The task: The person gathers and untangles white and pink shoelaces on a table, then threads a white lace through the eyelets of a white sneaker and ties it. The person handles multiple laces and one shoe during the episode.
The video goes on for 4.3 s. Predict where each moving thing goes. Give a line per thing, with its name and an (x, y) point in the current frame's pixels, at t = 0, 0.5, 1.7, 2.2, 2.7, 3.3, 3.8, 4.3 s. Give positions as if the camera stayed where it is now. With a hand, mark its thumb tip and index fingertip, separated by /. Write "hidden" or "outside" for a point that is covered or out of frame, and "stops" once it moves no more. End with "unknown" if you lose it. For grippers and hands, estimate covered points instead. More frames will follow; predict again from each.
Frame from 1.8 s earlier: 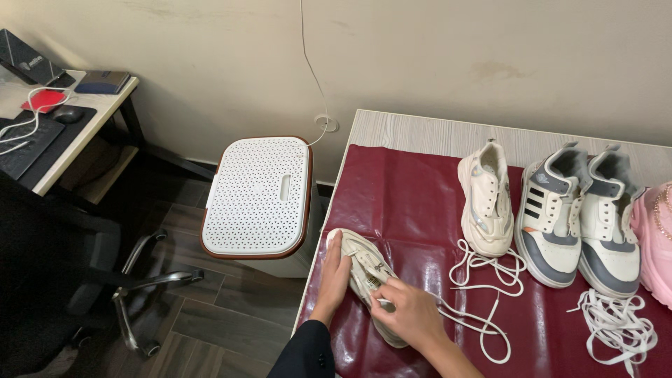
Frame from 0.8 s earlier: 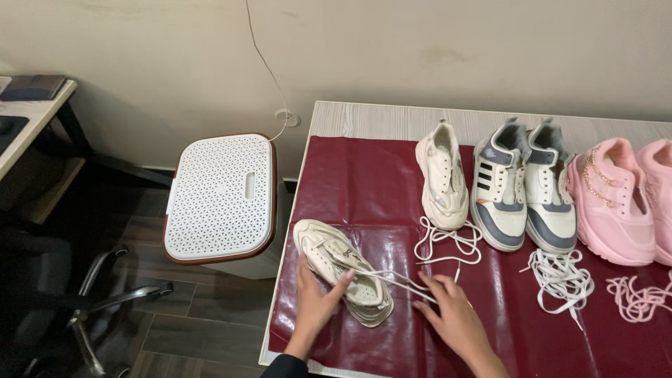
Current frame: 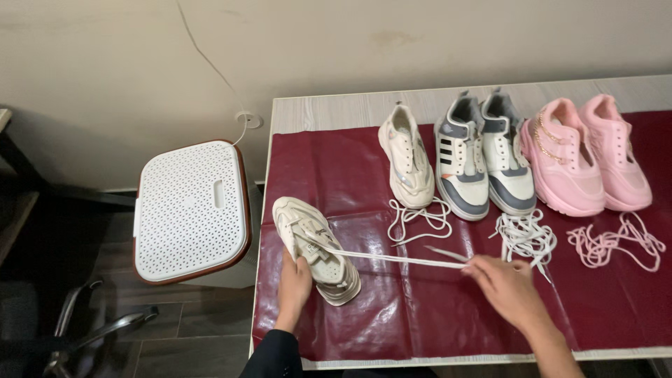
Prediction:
white shoelace: (404, 259) (418, 269) (434, 279) (410, 273) (414, 273) (408, 269) stops
left hand: (300, 257)/(292, 242) (302, 256)/(293, 241) (302, 245)/(283, 229) (297, 240)/(284, 228) (296, 239)/(287, 228) (295, 240)/(285, 227) (296, 242)/(282, 227) (308, 247)/(282, 227)
right hand: (469, 272)/(466, 274) (504, 288)/(503, 287) (304, 237)/(300, 232) (301, 240)/(305, 241) (301, 247)/(305, 243) (313, 252)/(317, 250) (346, 243)/(352, 242) (434, 274)/(438, 274)

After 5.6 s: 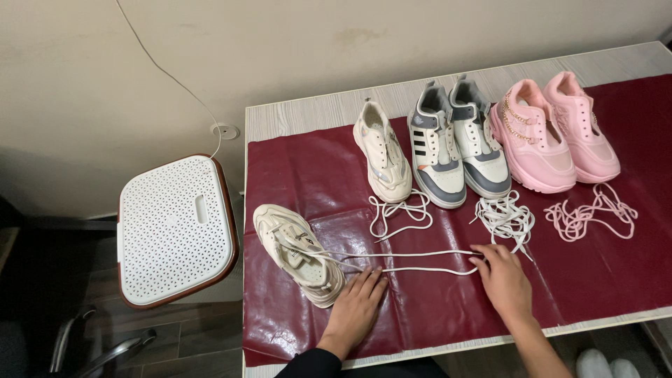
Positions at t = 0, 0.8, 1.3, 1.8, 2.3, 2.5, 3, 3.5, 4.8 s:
cream white sneaker: (298, 253) (298, 253) (298, 253) (293, 258) (289, 259) (286, 261) (286, 283) (268, 272) (282, 287)
white shoelace: (410, 261) (401, 266) (411, 272) (392, 273) (382, 283) (338, 262) (271, 244) (252, 232) (248, 227)
left hand: (376, 302)/(383, 276) (363, 295)/(369, 275) (282, 270)/(275, 258) (290, 269)/(262, 247) (259, 275)/(270, 247) (261, 263)/(261, 252) (286, 285)/(286, 273) (271, 261)/(264, 265) (273, 270)/(271, 260)
right hand: (472, 260)/(476, 249) (462, 269)/(460, 257) (329, 260)/(325, 245) (316, 259)/(323, 256) (301, 271)/(318, 254) (303, 260)/(313, 256) (269, 234)/(277, 233) (270, 233)/(251, 233) (265, 235)/(260, 225)

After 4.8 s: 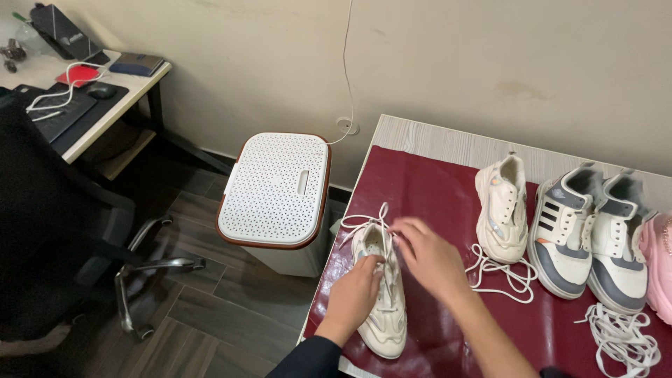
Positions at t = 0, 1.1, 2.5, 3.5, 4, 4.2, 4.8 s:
cream white sneaker: (380, 292) (379, 290) (373, 293) (379, 283) stops
white shoelace: (380, 225) (381, 231) (399, 255) (416, 250) (402, 261) (401, 262) (415, 298)
left hand: (380, 273)/(380, 263) (387, 288)/(378, 277) (384, 285)/(381, 281) (388, 286)/(386, 273) (395, 292)/(395, 272) (378, 285)/(387, 287) (379, 311)/(377, 316)
right hand: (396, 240)/(392, 228) (393, 278)/(394, 268) (416, 281)/(403, 277) (469, 238)/(455, 229) (391, 277)/(380, 264) (384, 293)/(376, 273) (476, 271)/(465, 274)

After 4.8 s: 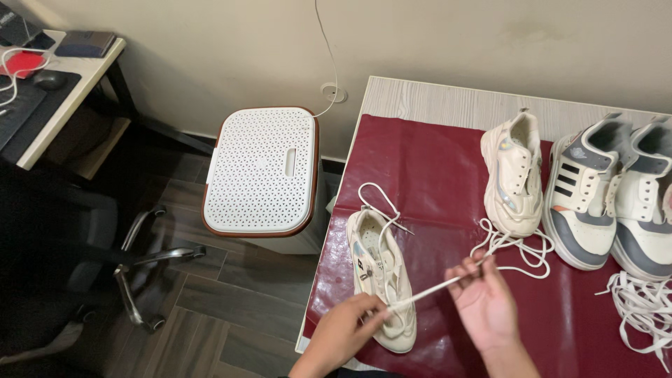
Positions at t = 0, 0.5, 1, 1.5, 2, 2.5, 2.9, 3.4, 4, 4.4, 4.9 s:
white shoelace: (425, 292) (429, 316) (425, 327) (386, 284) (387, 291) (386, 294) (384, 295) (389, 294) (368, 299) (358, 301) (352, 317)
left hand: (387, 315)/(384, 319) (374, 301)/(367, 299) (386, 298)/(379, 293) (376, 283)/(362, 283) (370, 281)/(363, 279) (373, 286)/(368, 284) (378, 300)/(373, 283) (352, 283)/(355, 283) (332, 307)/(332, 307) (308, 297)/(324, 308) (318, 320)/(305, 305)
right hand: (492, 258)/(481, 262) (482, 260)/(467, 252) (440, 274)/(430, 268) (395, 288)/(390, 280) (395, 295)/(398, 288) (391, 299)/(392, 287) (388, 297)/(388, 289) (393, 315)/(412, 268) (408, 324)/(412, 285) (411, 325)/(413, 290) (412, 329)/(414, 294)

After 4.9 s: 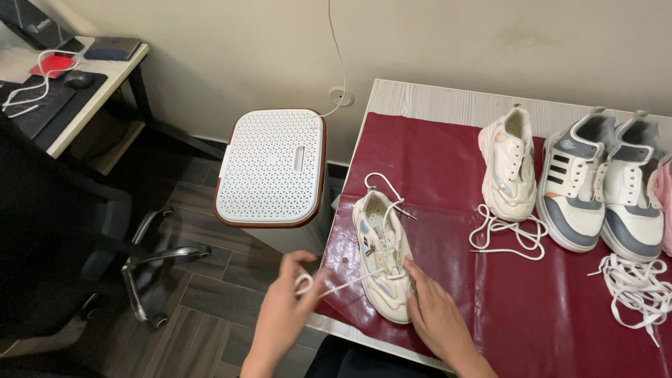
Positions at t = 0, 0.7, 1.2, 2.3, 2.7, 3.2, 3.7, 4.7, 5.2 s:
cream white sneaker: (384, 256) (384, 254) (384, 257) (382, 258) (381, 259) (383, 260) (381, 256) (370, 266) (370, 266)
white shoelace: (352, 280) (352, 266) (354, 266) (384, 275) (375, 273) (384, 276) (394, 294) (395, 304) (375, 308)
left hand: (321, 281)/(309, 270) (312, 270)/(309, 265) (308, 258)/(317, 262) (383, 283)/(384, 264) (402, 309)/(409, 298) (404, 315)/(408, 310) (386, 290)/(387, 283) (389, 322)/(389, 291) (369, 297)/(380, 299)
right hand: (407, 293)/(409, 262) (389, 303)/(408, 258) (389, 304)/(406, 259) (412, 278)/(400, 282) (408, 264)/(395, 277) (417, 278)/(391, 292) (412, 298)/(405, 319) (431, 311)/(425, 319) (366, 339)/(369, 335)

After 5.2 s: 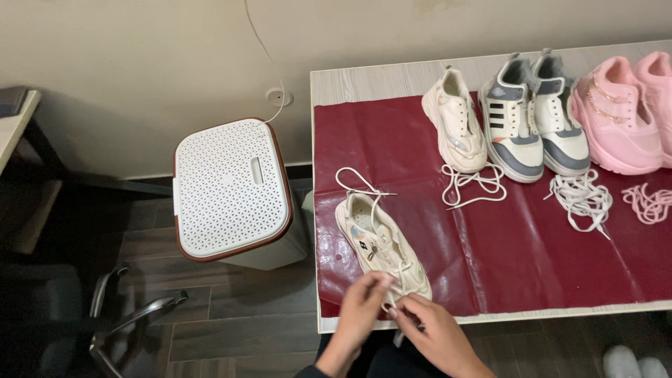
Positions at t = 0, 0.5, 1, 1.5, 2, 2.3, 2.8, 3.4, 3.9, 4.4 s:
white shoelace: (395, 286) (381, 284) (388, 276) (380, 271) (381, 273) (381, 272) (397, 272) (476, 260) (481, 268) (412, 265)
left hand: (387, 278)/(396, 276) (326, 269)/(340, 264) (379, 289)/(384, 280) (382, 273)/(379, 276) (384, 273)/(379, 280) (386, 274)/(378, 274) (384, 260)/(367, 259) (379, 261)/(367, 258) (380, 261)/(369, 260) (394, 272)/(394, 253)
right hand: (398, 316)/(397, 312) (397, 299)/(394, 283) (401, 279)/(396, 264) (398, 271)/(394, 259) (400, 272)/(395, 261) (394, 267)/(398, 263) (412, 260)/(412, 258) (651, 250)/(630, 240) outside/(665, 237) (418, 265)/(424, 261)

